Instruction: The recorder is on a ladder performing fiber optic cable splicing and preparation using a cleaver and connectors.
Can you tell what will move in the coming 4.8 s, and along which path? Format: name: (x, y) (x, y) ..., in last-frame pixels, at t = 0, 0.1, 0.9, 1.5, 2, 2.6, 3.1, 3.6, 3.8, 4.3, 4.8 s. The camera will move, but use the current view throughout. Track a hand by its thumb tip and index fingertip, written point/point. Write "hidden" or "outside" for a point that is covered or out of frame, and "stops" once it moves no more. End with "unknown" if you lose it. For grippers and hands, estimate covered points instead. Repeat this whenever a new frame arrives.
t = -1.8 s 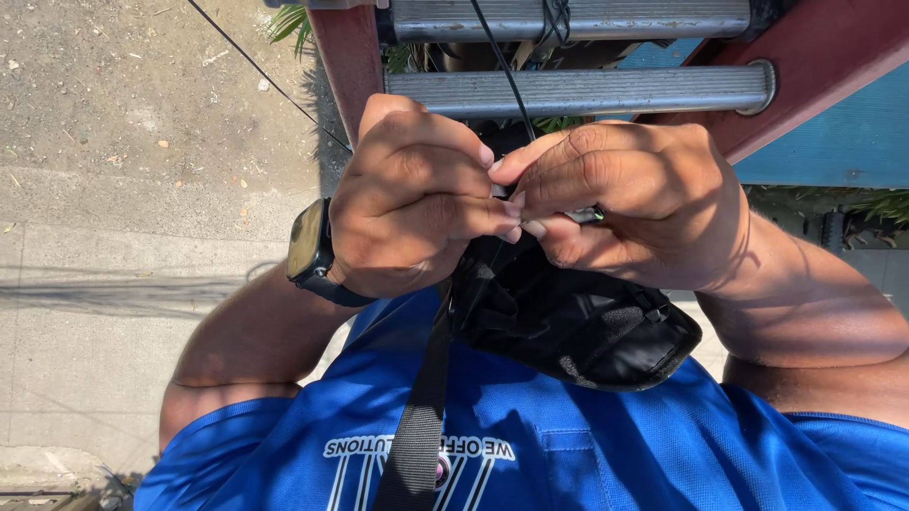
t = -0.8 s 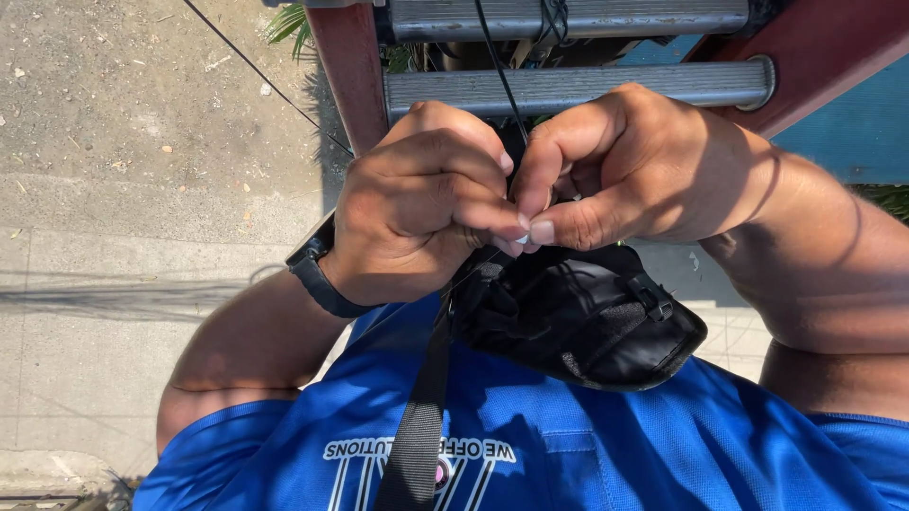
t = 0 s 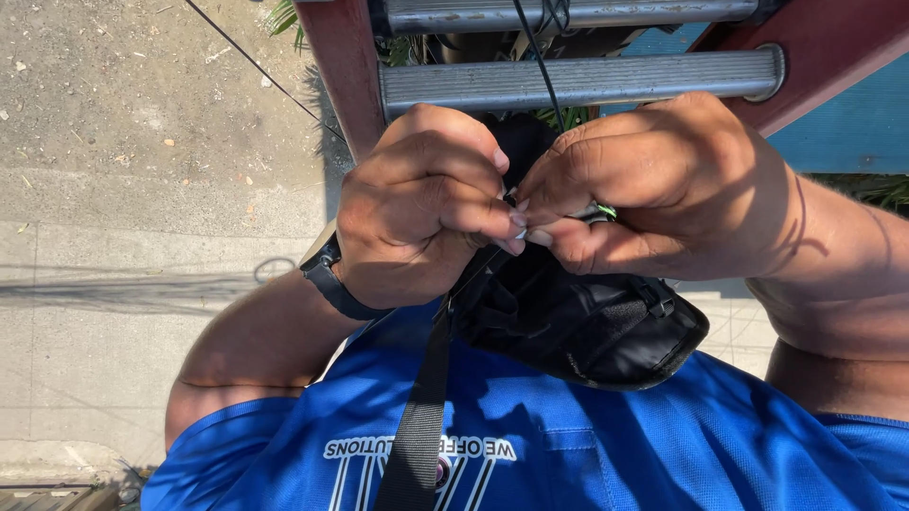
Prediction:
black fiber cable with white end clip: (520, 233) (521, 230) (515, 212) (514, 208) (509, 200) (501, 143) (504, 145) (512, 138) (514, 152) (510, 139) (505, 133)
left hand: (530, 235)/(512, 235) (528, 237)/(512, 233) (511, 223)/(508, 216) (511, 226)/(506, 205) (512, 217)/(509, 197) (504, 154)/(504, 134) (509, 154)/(509, 139) (524, 158)/(519, 126) (529, 160)/(523, 141) (521, 149)/(508, 129) (516, 142)/(510, 118)
right hand: (546, 248)/(542, 219) (543, 250)/(541, 218) (532, 220)/(527, 192) (544, 218)/(539, 198) (525, 214)/(527, 200) (518, 158)/(557, 126) (512, 149)/(522, 123) (515, 151)/(535, 121) (564, 162)/(592, 99) outside outside

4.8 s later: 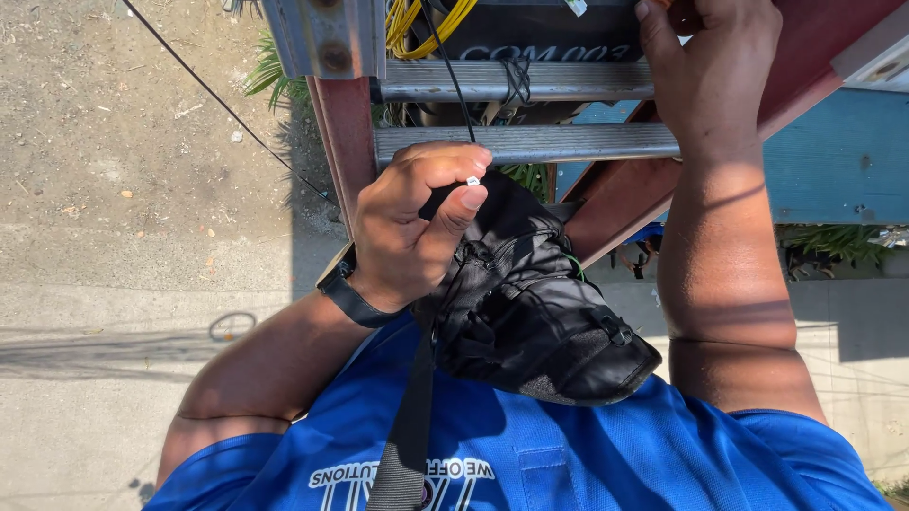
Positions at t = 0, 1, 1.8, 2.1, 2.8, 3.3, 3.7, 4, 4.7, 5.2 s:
black fiber cable with white end clip: (473, 182) (481, 178) (504, 187) (503, 182) (497, 217) (535, 196) (507, 200) (480, 216) (485, 195) (458, 194)
orange fiber holder: (668, 6) (471, 161) (449, 177) (456, 186) (433, 196) (428, 193) (443, 204) (438, 232) (433, 196) (442, 194)
left hand: (483, 189)/(476, 169) (472, 190)/(480, 137) (448, 189)/(442, 140) (457, 198)/(449, 162) (446, 211)/(438, 185) (419, 201)/(431, 121) (437, 196)/(448, 128) (446, 200)/(465, 201) (457, 218)/(458, 172) (467, 215)/(461, 169)
right hand: (645, 21)/(649, 18) (498, 174)/(504, 117) (487, 202)/(505, 175) (485, 192)/(510, 173) (475, 214)/(502, 202) (521, 210)/(528, 187) (500, 203)/(500, 185) (488, 197)/(484, 193) (486, 189)/(490, 173) (469, 204)/(476, 188)

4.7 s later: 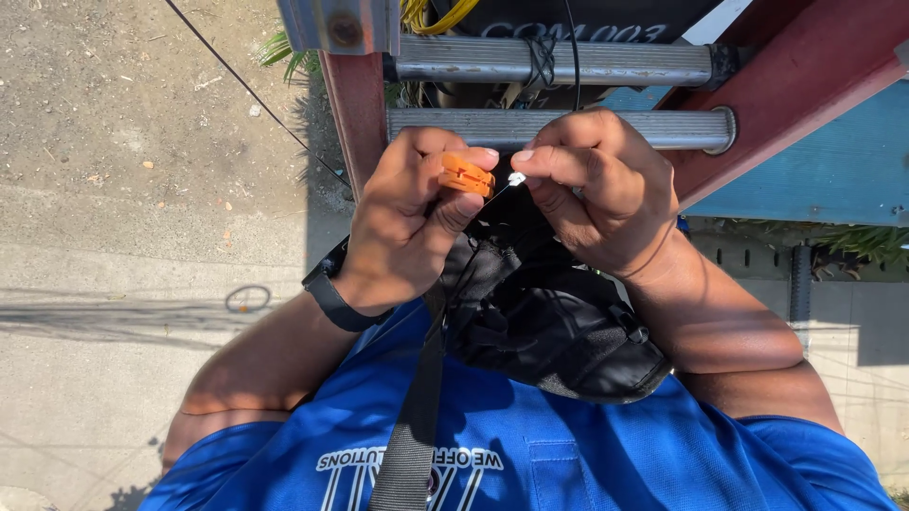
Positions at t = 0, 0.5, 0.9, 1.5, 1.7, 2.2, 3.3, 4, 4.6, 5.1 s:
black fiber cable with white end clip: (516, 179) (486, 176) (484, 180) (493, 189) (490, 188) (466, 188) (499, 182) (505, 206) (495, 195) (503, 199)
orange fiber holder: (466, 176) (471, 175) (475, 182) (481, 187) (478, 185) (458, 181) (485, 184) (492, 208) (485, 193) (495, 186)
left hand: (483, 202)/(487, 153) (493, 200)/(491, 150) (492, 213)/(488, 152) (500, 216)/(495, 150) (494, 210)/(491, 149) (486, 207)/(477, 163) (498, 200)/(490, 157) (499, 214)/(503, 185) (471, 200)/(491, 169) (494, 201)/(499, 163)
right hand: (516, 172)/(523, 155) (496, 188)/(507, 171) (499, 191)/(505, 177) (499, 202)/(511, 181) (496, 200)/(509, 176) (487, 203)/(490, 184) (506, 194)/(515, 172) (516, 221)/(512, 198) (507, 194)/(508, 178) (508, 201)/(521, 183)

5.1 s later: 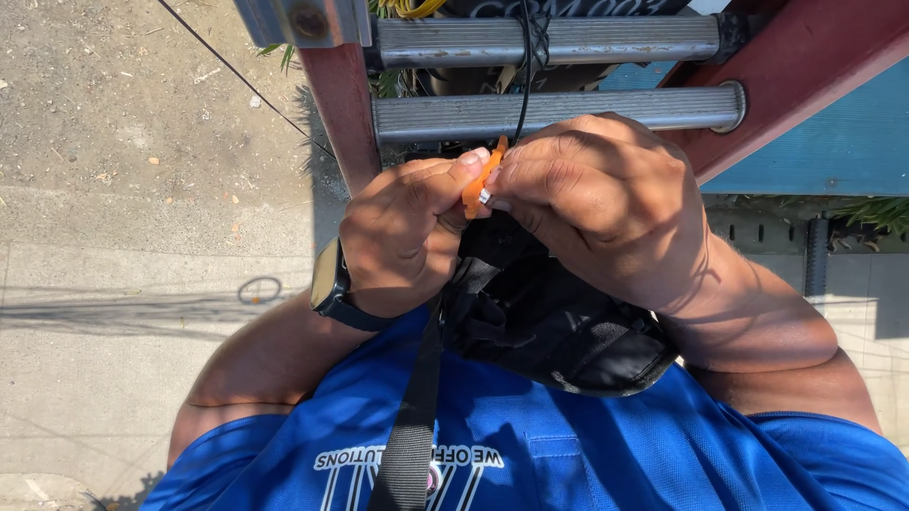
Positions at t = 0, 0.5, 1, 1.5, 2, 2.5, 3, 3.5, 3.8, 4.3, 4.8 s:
black fiber cable with white end clip: (484, 196) (490, 204) (498, 210) (494, 201) (485, 181) (459, 145) (455, 138) (443, 138) (416, 122) (407, 135) (419, 153)
orange fiber holder: (480, 180) (481, 200) (488, 210) (485, 198) (480, 175) (466, 139) (471, 132) (456, 132) (454, 119) (445, 134) (441, 148)
left hand: (481, 195)/(481, 158) (490, 202)/(491, 169) (496, 211)/(497, 179) (484, 197)/(496, 172) (489, 195)/(497, 150) (434, 146)/(445, 102) (438, 142)/(440, 97) (420, 135)/(430, 101) (431, 136)/(426, 88) (437, 148)/(417, 96) (461, 170)/(431, 129)
right hand: (491, 197)/(502, 179) (493, 197)/(504, 180) (508, 218)/(512, 196) (507, 207)/(515, 185) (498, 195)/(525, 154) (545, 154)/(539, 146) (525, 161)/(486, 143) (513, 156)/(472, 143) (520, 144)/(473, 134) (495, 165)/(467, 151) (479, 166)/(490, 138)

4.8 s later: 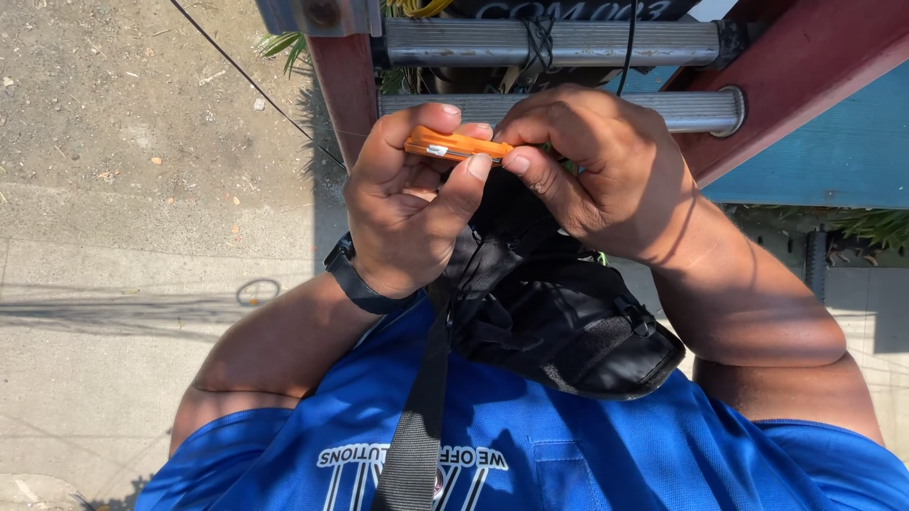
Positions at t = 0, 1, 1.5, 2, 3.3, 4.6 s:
black fiber cable with white end clip: (438, 150) (454, 167) (516, 100) (466, 44) (466, 37) (428, 62)
orange fiber holder: (459, 146) (477, 154) (508, 174) (570, 198) (560, 180) (541, 145)
left hand: (476, 169)/(449, 129) (483, 169)/(492, 131) (509, 183)/(532, 172) (555, 207)/(569, 173) (541, 185)/(561, 162) (519, 143)/(531, 119)
right hand: (497, 164)/(508, 138) (492, 172)/(521, 123) (645, 53)/(647, 55) (616, 37)/(623, 37) (619, 52)/(626, 45) (583, 65)/(595, 67)

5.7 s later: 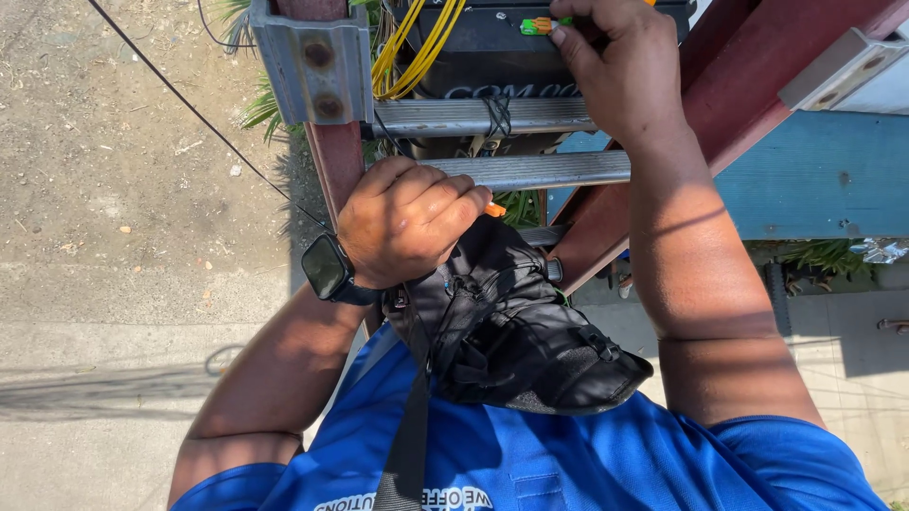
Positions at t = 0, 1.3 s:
right hand: (560, 33)/(559, 10) (569, 38)/(581, 17)

